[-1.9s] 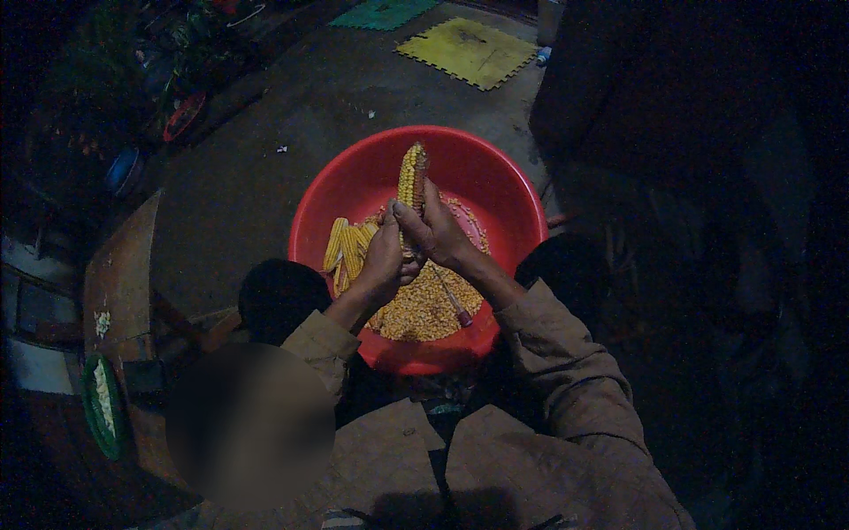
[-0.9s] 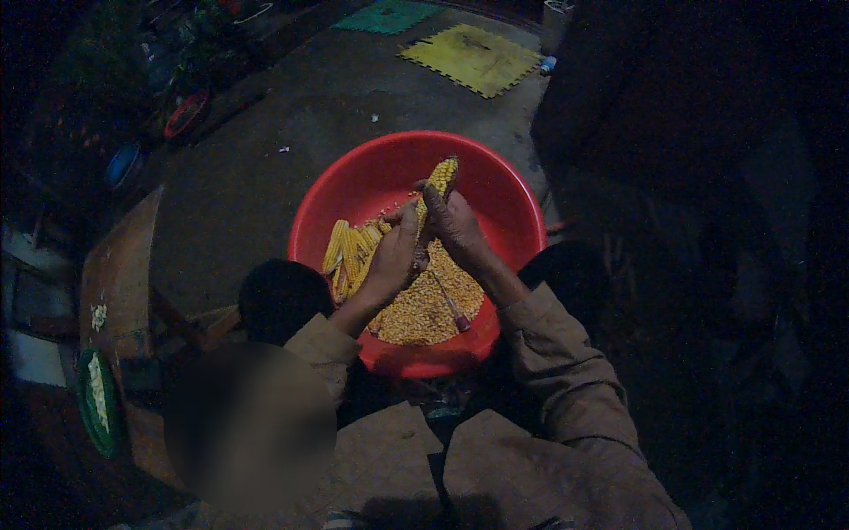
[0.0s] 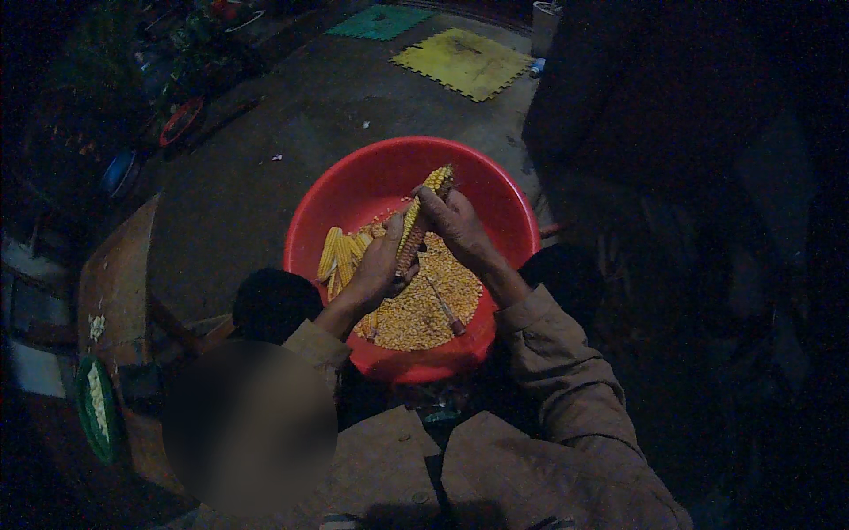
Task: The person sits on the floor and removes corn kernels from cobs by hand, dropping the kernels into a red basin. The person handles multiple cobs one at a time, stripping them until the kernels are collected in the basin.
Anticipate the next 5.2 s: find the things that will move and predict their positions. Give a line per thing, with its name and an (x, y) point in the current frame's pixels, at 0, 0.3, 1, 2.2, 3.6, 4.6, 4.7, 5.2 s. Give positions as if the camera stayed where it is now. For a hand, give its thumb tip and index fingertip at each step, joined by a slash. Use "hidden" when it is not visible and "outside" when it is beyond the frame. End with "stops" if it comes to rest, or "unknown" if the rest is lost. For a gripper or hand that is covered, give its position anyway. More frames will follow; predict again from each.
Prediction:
left hand: (397, 215)/(423, 240) (402, 214)/(426, 240) (395, 219)/(421, 257) (389, 215)/(423, 247) (415, 226)/(420, 232) (414, 224)/(425, 243) (418, 230)/(425, 246) (417, 237)/(422, 247)
right hand: (423, 189)/(417, 208) (430, 182)/(425, 201) (438, 179)/(420, 199) (420, 197)/(407, 197) (413, 196)/(401, 211) (433, 172)/(421, 184) stops

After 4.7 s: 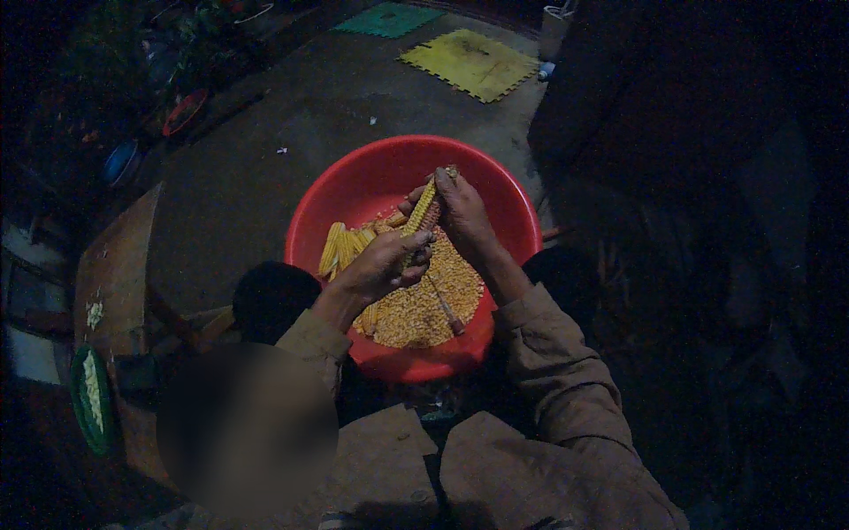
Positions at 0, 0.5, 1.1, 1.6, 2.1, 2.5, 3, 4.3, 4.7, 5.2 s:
left hand: (424, 228)/(430, 244) (423, 235)/(427, 245) (428, 244)/(430, 246) (423, 239)/(429, 248) (421, 232)/(427, 252) (408, 217)/(432, 242) (428, 258)/(430, 256) (416, 219)/(422, 245) (408, 218)/(423, 237) (421, 230)/(423, 228)
right hand: (441, 170)/(430, 181) (443, 169)/(426, 183) (445, 167)/(426, 184) (454, 163)/(437, 178) (452, 167)/(436, 180) (464, 163)/(449, 174) (458, 166)/(445, 175) (414, 212)/(408, 195) (417, 216)/(405, 200) (413, 201)/(400, 202)

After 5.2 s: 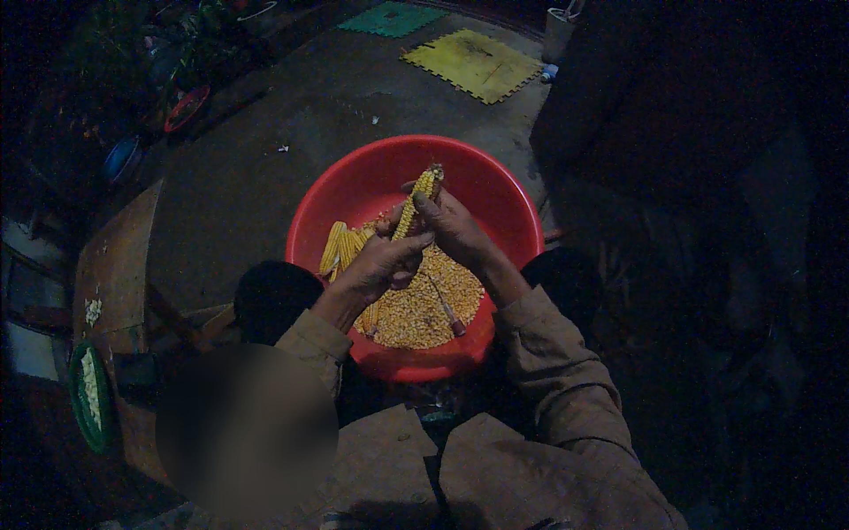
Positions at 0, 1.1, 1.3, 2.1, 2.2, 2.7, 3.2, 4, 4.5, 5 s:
left hand: (422, 230)/(425, 228) (424, 240)/(420, 210) (423, 239)/(422, 213) (423, 240)/(415, 248) (426, 238)/(417, 247) (413, 222)/(423, 249) (425, 228)/(428, 231) (416, 226)/(423, 241) stops
right hand: (414, 201)/(401, 202) (423, 191)/(409, 199) (424, 191)/(410, 199) (445, 171)/(406, 191) (452, 167)/(407, 188) (429, 190)/(411, 199) (419, 207)/(407, 198) (414, 224)/(403, 200) (432, 184)/(410, 190) (439, 179)/(409, 189)

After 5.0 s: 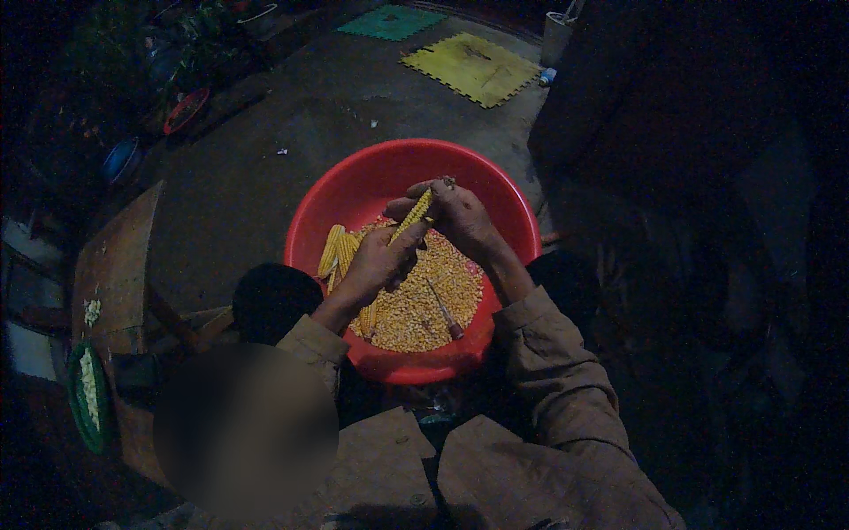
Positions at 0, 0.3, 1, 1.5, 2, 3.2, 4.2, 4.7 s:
left hand: (419, 225)/(420, 249) (420, 225)/(419, 241) (412, 221)/(414, 243) (411, 224)/(417, 237) (414, 227)/(413, 240) (425, 236)/(410, 229) (425, 244)/(405, 216) (421, 244)/(404, 215)
right hand: (439, 182)/(410, 192) (430, 191)/(408, 192) (435, 190)/(412, 196) (438, 185)/(408, 190) (433, 195)/(412, 196) (433, 194)/(411, 189) (428, 187)/(415, 188) (422, 195)/(419, 181)

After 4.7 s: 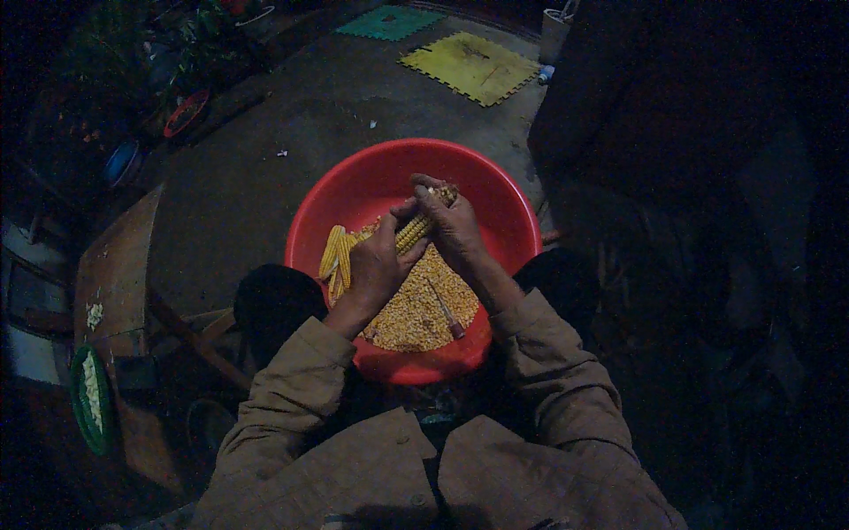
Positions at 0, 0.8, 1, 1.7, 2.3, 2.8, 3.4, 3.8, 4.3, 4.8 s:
partly shelled corn cob: (417, 227) (422, 232) (421, 233) (428, 228) (432, 226) (433, 224) (440, 218) (437, 221) (441, 231) (442, 236)
left hand: (420, 243)/(402, 214) (412, 213)/(427, 231) (406, 211)/(428, 232) (408, 213)/(433, 237) (410, 218)/(430, 241) (403, 217)/(428, 238) (406, 217)/(428, 246) (409, 227)/(413, 247) (423, 230)/(439, 264) (421, 226)/(441, 262)
right hand: (420, 194)/(417, 180) (427, 181)/(406, 190) (427, 180)/(407, 189) (443, 172)/(422, 181) (454, 167)/(434, 175) (456, 166)/(438, 172) (469, 162)/(452, 169) (456, 169)/(451, 176) stops

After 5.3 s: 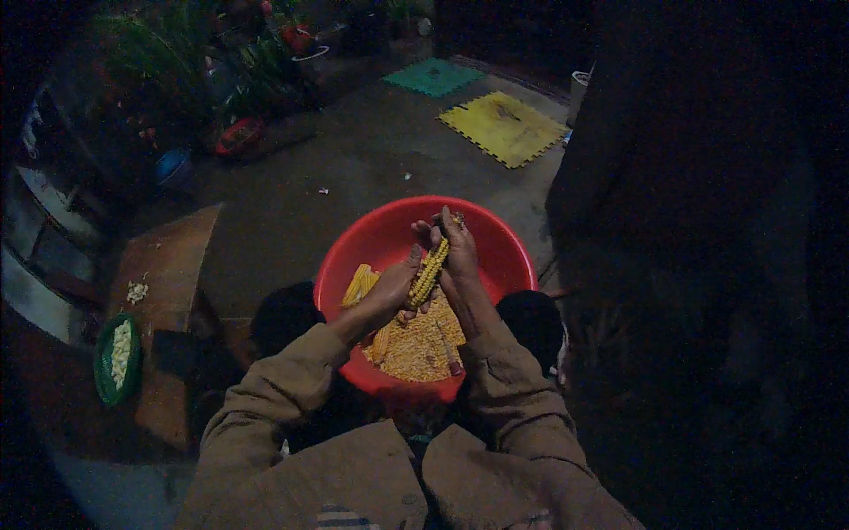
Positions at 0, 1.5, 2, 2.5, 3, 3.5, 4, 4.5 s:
partly shelled corn cob: (432, 266) (435, 249) (435, 248) (438, 250) (435, 248) (430, 252) (421, 252) (416, 255)
left hand: (421, 248)/(433, 282) (419, 237)/(436, 261) (411, 241)/(427, 273) (420, 245)/(436, 262) (425, 239)/(440, 261) (423, 233)/(444, 253) (418, 224)/(435, 232) (410, 223)/(432, 246)
right hand: (446, 210)/(438, 218) (458, 193)/(438, 203) (464, 193)/(446, 203) (455, 193)/(443, 205) (450, 192)/(437, 204) (440, 193)/(423, 207) (433, 195)/(409, 212) (433, 195)/(406, 211)

